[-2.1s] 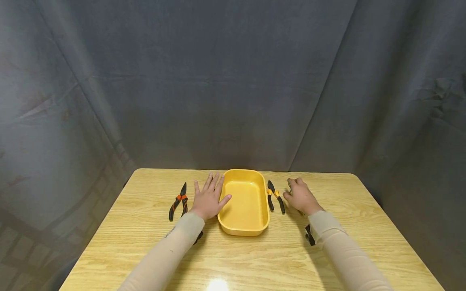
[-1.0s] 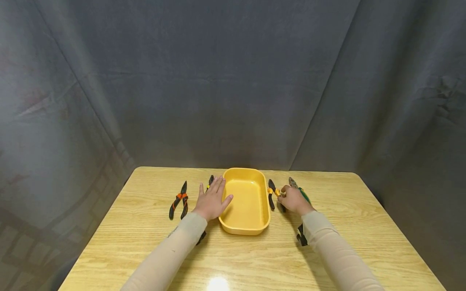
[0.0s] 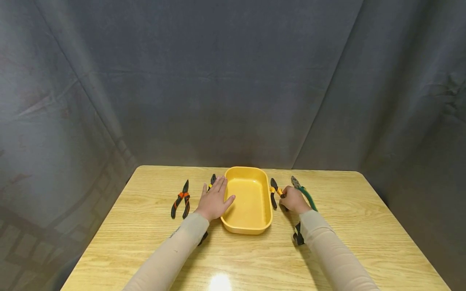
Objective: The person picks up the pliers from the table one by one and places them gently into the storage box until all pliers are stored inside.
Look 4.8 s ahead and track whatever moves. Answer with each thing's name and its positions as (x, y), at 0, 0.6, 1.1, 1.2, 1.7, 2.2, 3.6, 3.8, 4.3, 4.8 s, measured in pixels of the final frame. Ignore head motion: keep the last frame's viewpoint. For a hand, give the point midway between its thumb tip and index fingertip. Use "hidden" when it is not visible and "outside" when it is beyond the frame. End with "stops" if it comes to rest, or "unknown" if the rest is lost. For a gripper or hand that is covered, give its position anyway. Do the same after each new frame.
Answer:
black and yellow cutting pliers: (276, 192) (276, 192) (276, 192) (276, 192) (276, 191) (276, 191) (278, 190) (278, 190) (279, 186) (281, 180)
right hand: (286, 200) (287, 201) (282, 204) (282, 203) (282, 198) (282, 198) (285, 196) (285, 196) (287, 191) (288, 186)

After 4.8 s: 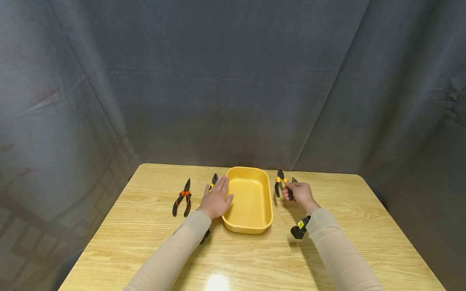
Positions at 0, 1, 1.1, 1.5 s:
black and yellow cutting pliers: (282, 181) (275, 176) (274, 176) (268, 176)
right hand: (289, 186) (281, 182) (280, 181) (274, 181)

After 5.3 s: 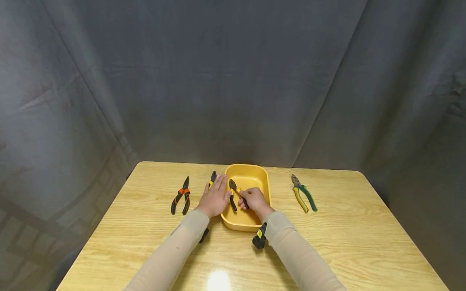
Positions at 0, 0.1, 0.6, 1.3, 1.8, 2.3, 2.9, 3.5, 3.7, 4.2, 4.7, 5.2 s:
right hand: (242, 197) (242, 198) (241, 199) (239, 201) (238, 202) (239, 202) (239, 203) (239, 202) (240, 201) (241, 198) (242, 191) (245, 186)

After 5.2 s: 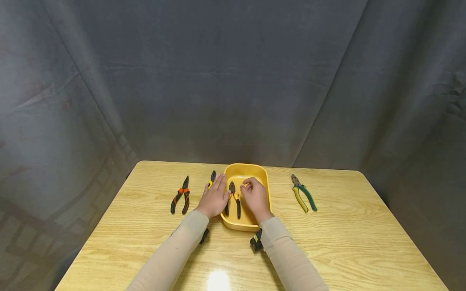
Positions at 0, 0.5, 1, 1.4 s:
right hand: (245, 186) (252, 180) (265, 176) (274, 175)

